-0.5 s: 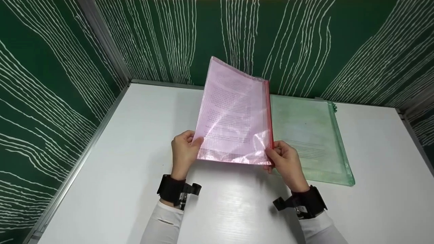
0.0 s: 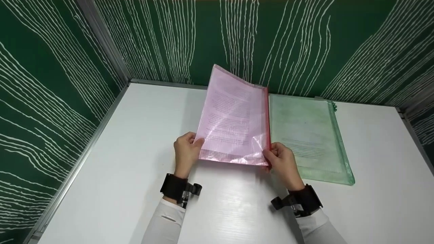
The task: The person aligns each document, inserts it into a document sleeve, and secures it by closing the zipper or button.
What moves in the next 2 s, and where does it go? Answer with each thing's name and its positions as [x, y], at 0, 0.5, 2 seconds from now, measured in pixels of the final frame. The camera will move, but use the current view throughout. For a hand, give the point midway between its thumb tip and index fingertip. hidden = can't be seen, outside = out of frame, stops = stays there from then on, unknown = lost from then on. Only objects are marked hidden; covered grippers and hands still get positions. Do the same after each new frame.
pink document sleeve with printed sheets: [235, 121] [236, 124] [234, 131]
right hand: [273, 150] [273, 152] [269, 159]

